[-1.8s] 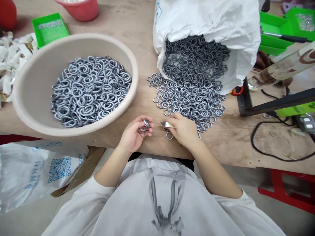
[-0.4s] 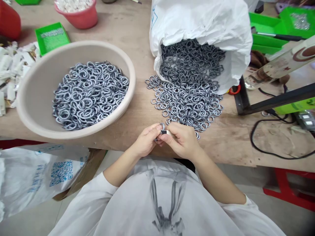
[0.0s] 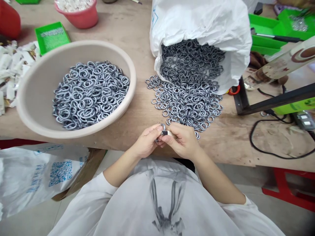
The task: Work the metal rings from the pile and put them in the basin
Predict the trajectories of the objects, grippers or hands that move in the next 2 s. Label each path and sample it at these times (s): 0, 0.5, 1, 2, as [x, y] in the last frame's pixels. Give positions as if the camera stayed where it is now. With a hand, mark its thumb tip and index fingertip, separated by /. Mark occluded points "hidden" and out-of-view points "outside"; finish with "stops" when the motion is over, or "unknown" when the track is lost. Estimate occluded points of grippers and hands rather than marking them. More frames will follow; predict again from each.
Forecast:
small knife with white handle: [167, 133] [169, 135] [176, 127] [168, 130]
handful of metal rings: [159, 136] [145, 130] [163, 140] [160, 134]
left hand: [164, 127]/[160, 136] [151, 126]/[154, 125] [168, 126]/[169, 138] [166, 119]/[163, 130]
right hand: [162, 137]/[168, 142] [165, 138]/[166, 132] [167, 130]/[167, 129] [164, 130]/[170, 136]

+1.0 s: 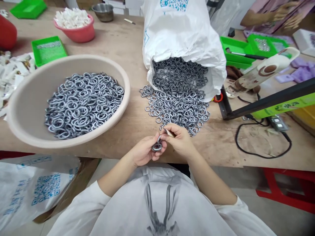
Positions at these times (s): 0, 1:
small knife with white handle: [168, 132] [161, 136]
handful of metal rings: [157, 146] [154, 139]
left hand: [161, 132]/[163, 143] [159, 125]/[157, 136]
right hand: [160, 135]/[160, 135] [157, 136]/[163, 141]

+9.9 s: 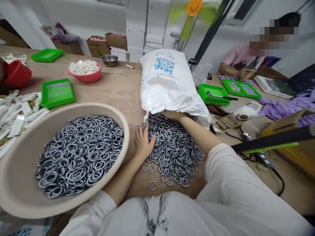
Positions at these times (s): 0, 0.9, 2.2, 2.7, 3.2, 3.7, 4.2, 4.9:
small knife with white handle: hidden hidden [177, 178] [171, 184] [171, 191] [173, 163] [171, 164] [177, 174]
left hand: [153, 136]/[148, 125] [156, 177]/[155, 166] [174, 190]/[169, 195] [168, 186]/[163, 195] [169, 188]/[163, 196] [167, 195]/[169, 196] [157, 175]/[157, 173] [167, 182]/[162, 188]
right hand: [160, 113]/[159, 110] [210, 164]/[207, 155] [170, 178]/[168, 178] [164, 190]/[164, 179] [168, 199]/[171, 200] [167, 165]/[169, 161] [160, 168]/[164, 166] [169, 179]/[169, 183]

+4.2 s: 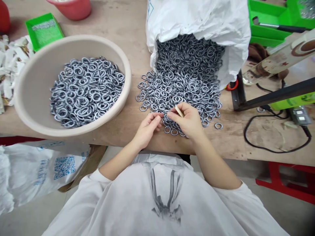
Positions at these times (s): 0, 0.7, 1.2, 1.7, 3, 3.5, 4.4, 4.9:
small knife with white handle: [179, 111] [184, 116] [169, 129] [162, 104] [169, 131] [162, 126] [178, 124] [176, 125]
handful of metal rings: [166, 133] [164, 132] [164, 132] [154, 129] [161, 133] [153, 130] [159, 129] [163, 129]
left hand: [161, 118]/[162, 119] [172, 121]/[166, 130] [171, 120]/[165, 129] [156, 124]/[157, 125] [169, 124]/[162, 130] [159, 121]/[156, 129] [170, 121]/[165, 127] [170, 122]/[164, 130]
right hand: [166, 113]/[170, 113] [174, 119]/[173, 126] [166, 131]/[173, 137] [161, 107]/[162, 104] [164, 133]/[174, 138] [159, 124]/[166, 129] [166, 126]/[170, 124] [170, 125]/[170, 129]

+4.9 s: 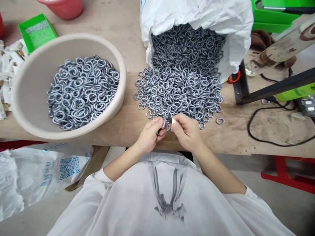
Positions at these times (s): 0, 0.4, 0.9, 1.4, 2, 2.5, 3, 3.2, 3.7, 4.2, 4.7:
small knife with white handle: [174, 122] [165, 127] [160, 101] [170, 112] [175, 119] [163, 125] [167, 115] [152, 125] [153, 122] [160, 101] [165, 117]
handful of metal rings: [161, 127] [159, 132] [148, 128] [152, 123] [160, 130] [156, 130] [148, 130] [144, 131] [142, 130] [136, 125] [144, 127]
left hand: [168, 120]/[162, 128] [166, 121]/[160, 128] [152, 123]/[155, 121] [156, 111]/[158, 117] [167, 114]/[164, 124] [162, 116]/[158, 125] [154, 119]/[151, 131] [147, 115]/[147, 126] [144, 115]/[146, 124] [139, 117]/[141, 117] [158, 115]/[159, 123]
right hand: [168, 123]/[169, 126] [162, 129]/[168, 135] [157, 104]/[161, 102] [159, 113]/[161, 115] [162, 124]/[167, 121] [160, 129]/[165, 132] [161, 116]/[170, 125] [147, 128]/[159, 132] [146, 122]/[153, 124] [152, 104]/[156, 108] [156, 116]/[156, 116]

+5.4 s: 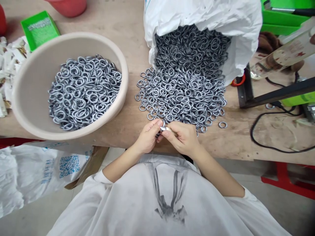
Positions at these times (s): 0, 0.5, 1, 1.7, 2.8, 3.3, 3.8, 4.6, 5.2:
small knife with white handle: [166, 129] [159, 120] [155, 113] [163, 117] [161, 130] [154, 122] [148, 116] [169, 128] [164, 130]
handful of metal rings: [159, 132] [163, 137] [142, 135] [146, 123] [157, 132] hidden hidden hidden hidden
left hand: [165, 121]/[161, 130] [163, 128]/[160, 139] [143, 131]/[148, 130] [154, 120]/[154, 121] [162, 123]/[158, 129] unknown
right hand: [163, 131]/[167, 137] [166, 121]/[171, 130] [156, 114]/[158, 116] [154, 117]/[157, 121] [158, 133]/[164, 137] [168, 111]/[170, 119] [148, 118]/[147, 117] [164, 129]/[167, 132] [159, 133]/[164, 138]

